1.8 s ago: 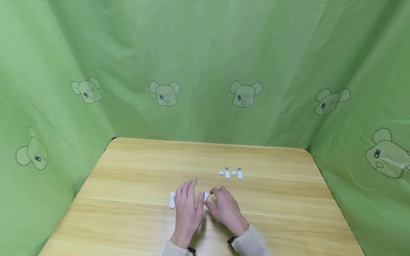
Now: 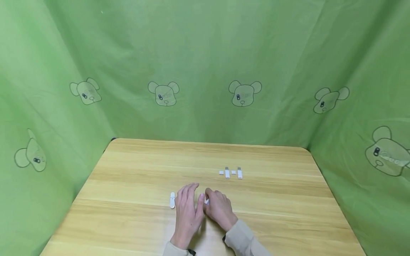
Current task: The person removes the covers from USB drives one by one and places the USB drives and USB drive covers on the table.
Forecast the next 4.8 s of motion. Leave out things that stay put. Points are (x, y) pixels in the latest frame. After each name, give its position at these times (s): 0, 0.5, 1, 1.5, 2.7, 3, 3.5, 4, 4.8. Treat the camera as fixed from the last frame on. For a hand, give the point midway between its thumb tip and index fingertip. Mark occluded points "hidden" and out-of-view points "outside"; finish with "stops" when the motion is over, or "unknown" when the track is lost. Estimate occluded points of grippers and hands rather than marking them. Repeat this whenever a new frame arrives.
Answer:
white USB drive: (207, 202) (211, 193) (210, 183) (207, 185) (210, 195) (210, 191) (216, 178) (223, 164) (218, 169)
small white USB cap: hidden (209, 187) (208, 178) (203, 180) (168, 172) (181, 176) (189, 178) (192, 180) (192, 181)
left hand: (210, 188) (211, 188) (212, 185) (215, 182) (181, 172) (193, 176) (201, 180) (204, 182) (204, 183)
right hand: (215, 200) (220, 193) (221, 185) (217, 188) (221, 198) (221, 195) (227, 182) (233, 169) (227, 173)

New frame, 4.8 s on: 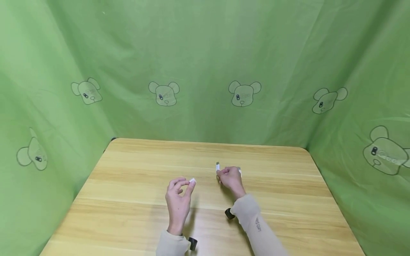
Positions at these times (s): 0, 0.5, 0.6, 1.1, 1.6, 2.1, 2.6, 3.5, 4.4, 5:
left hand: (204, 182) (204, 183) (204, 183) (206, 184) (208, 184) (208, 184) (208, 184) (210, 186) (210, 179) (215, 174)

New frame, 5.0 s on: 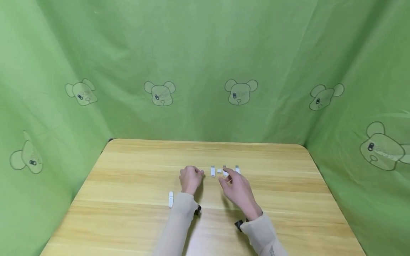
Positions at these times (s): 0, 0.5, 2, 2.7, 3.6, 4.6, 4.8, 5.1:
left hand: (213, 173) (217, 173) (214, 167) (213, 169) (203, 176) stops
right hand: (231, 173) (236, 179) (244, 181) (241, 178) (210, 184) (196, 190) stops

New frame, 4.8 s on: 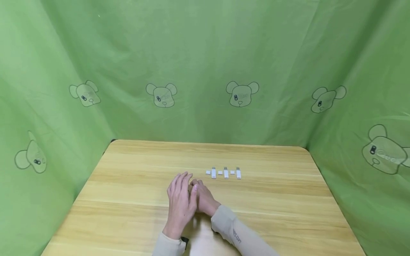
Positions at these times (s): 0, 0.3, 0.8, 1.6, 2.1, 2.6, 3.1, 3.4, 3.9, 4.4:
white USB drive: hidden hidden hidden (193, 185) (195, 187) (195, 189) (192, 188) (193, 189) (194, 190) (198, 193)
small white USB cap: hidden hidden hidden (193, 179) (192, 180) (191, 179) (190, 179) (191, 180) (191, 182) (175, 175)
left hand: (204, 180) (204, 180) (203, 181) (198, 179) (202, 180) (203, 183) (202, 181) (202, 182) (202, 183) (189, 176)
right hand: (197, 191) (197, 192) (196, 192) (202, 182) (202, 182) (201, 184) (202, 188) (203, 189) (204, 191) (211, 196)

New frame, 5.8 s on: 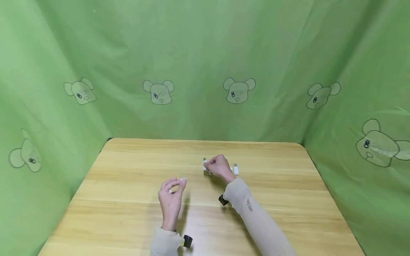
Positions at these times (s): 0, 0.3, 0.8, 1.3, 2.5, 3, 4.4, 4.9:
left hand: (194, 180) (194, 180) (194, 181) (194, 181) (194, 180) (195, 180) (197, 175) (200, 171)
right hand: (215, 166) (213, 167) (209, 169) (210, 171) (207, 176) (206, 177) (214, 166) (218, 169)

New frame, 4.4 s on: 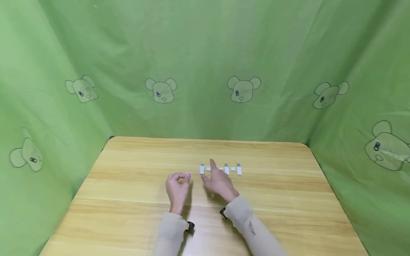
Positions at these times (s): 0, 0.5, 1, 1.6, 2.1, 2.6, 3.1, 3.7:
small white USB cap: (189, 174) hidden hidden hidden hidden hidden (197, 169) (197, 169)
left hand: (199, 175) (203, 171) (205, 170) (205, 169) (204, 168) (206, 164) (207, 176) (203, 183)
right hand: (217, 167) (221, 169) (226, 174) (233, 180) (236, 182) (237, 183) (237, 184) (224, 187)

